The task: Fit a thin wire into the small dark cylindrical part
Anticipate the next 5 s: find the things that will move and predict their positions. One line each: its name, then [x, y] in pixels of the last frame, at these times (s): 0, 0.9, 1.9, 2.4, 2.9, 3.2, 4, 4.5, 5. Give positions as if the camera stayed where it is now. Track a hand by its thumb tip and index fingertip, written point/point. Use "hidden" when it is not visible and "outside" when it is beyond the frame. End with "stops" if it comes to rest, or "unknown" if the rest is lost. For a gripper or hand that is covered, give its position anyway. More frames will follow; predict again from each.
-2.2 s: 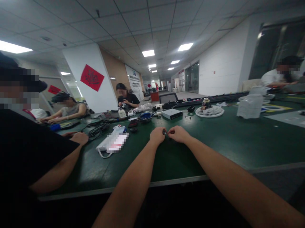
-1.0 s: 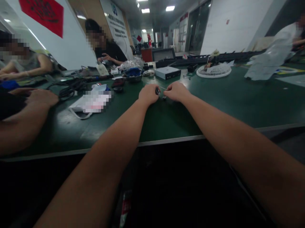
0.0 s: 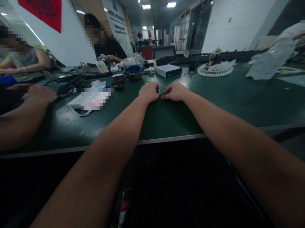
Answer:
thin straight metal wire: [164, 87] [170, 80] [164, 91] [165, 89] [165, 89] [163, 90] [164, 93] [162, 91] [163, 88]
left hand: [159, 94]/[159, 91] [165, 95]/[164, 92] [162, 94]/[159, 93] [163, 94]/[161, 93] [161, 93]/[160, 91] [160, 94]/[161, 91] [160, 96]/[161, 94] [159, 94]/[160, 93] [159, 92]/[159, 91]
right hand: [162, 99]/[166, 96] [162, 90]/[166, 89] [165, 92]/[162, 91] [165, 91]/[164, 91] [165, 91]/[164, 90] [163, 92]/[163, 93] [163, 96]/[163, 97] [162, 93]/[161, 95] [163, 91]/[161, 93]

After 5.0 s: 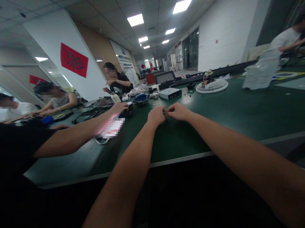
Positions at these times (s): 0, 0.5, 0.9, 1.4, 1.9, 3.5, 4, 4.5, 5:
thin straight metal wire: [167, 111] [168, 110] [169, 111] [169, 111] hidden [174, 100] [176, 102] [170, 110] [168, 112]
left hand: [165, 115]/[165, 113] [165, 114]/[165, 112] [165, 115]/[165, 113] [166, 116]/[166, 113] [163, 115]/[166, 114] [171, 113]/[167, 110] [170, 116]/[168, 111] [168, 116]/[169, 112] [165, 115]/[165, 112]
right hand: [168, 114]/[167, 116] [169, 113]/[168, 115] [169, 113]/[167, 115] [168, 114]/[168, 115] [172, 114]/[176, 113] [168, 110]/[168, 108] [169, 111]/[172, 110] [167, 112]/[170, 110] [170, 114]/[168, 113]

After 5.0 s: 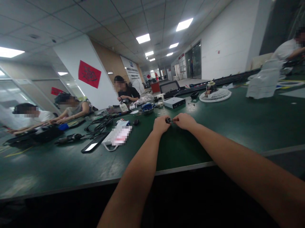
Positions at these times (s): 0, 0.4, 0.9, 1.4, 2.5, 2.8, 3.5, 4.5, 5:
thin straight metal wire: [173, 120] [172, 120] [173, 121] [173, 121] [174, 111] [175, 111] [174, 111] hidden hidden

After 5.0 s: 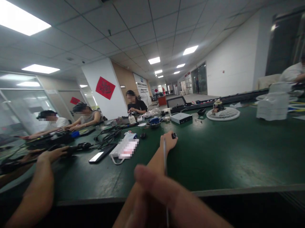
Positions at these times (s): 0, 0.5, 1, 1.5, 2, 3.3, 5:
small dark cylindrical part: [174, 136] [174, 136] [174, 136] [175, 137] [176, 137] [172, 136] [180, 137]
thin straight metal wire: hidden [173, 112] [182, 134] [182, 138] [181, 137] [178, 136] [186, 129]
left hand: [177, 138]/[175, 137] [178, 139]/[175, 137] [177, 139]/[175, 136] [178, 141]/[178, 135] [178, 140]/[179, 136] [173, 139]/[172, 136] [186, 140]/[182, 137]

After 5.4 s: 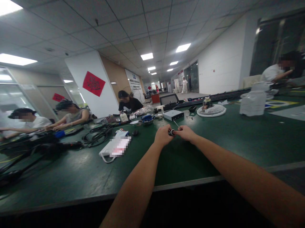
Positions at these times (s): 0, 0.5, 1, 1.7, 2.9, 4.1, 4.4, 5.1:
small dark cylindrical part: [171, 132] [163, 130] [165, 132] stops
thin straight metal wire: [177, 125] [172, 132] stops
left hand: [174, 135]/[172, 133] [163, 133]/[164, 131] [166, 133]/[167, 131] stops

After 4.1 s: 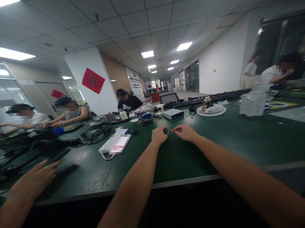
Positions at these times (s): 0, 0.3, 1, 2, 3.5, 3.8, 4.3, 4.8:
small dark cylindrical part: [165, 130] [165, 130] [167, 131] [166, 131] [166, 132] [166, 131] [170, 132] [171, 132]
thin straight metal wire: [172, 132] [171, 132] [172, 131] [172, 131] [176, 125] [174, 125] [176, 122] [178, 122]
left hand: [165, 134]/[168, 130] [165, 134]/[168, 130] [167, 133]/[169, 129] [166, 133]/[168, 129] [167, 135]/[168, 130] [167, 135]/[167, 131] [172, 136]/[174, 131] [174, 136]/[176, 132]
right hand: [175, 132]/[172, 133] [175, 132]/[172, 133] [176, 132]/[173, 132] [177, 131]/[173, 132] [174, 137]/[173, 128] [178, 139]/[172, 131] [175, 132]/[173, 124] [176, 132]/[175, 125]

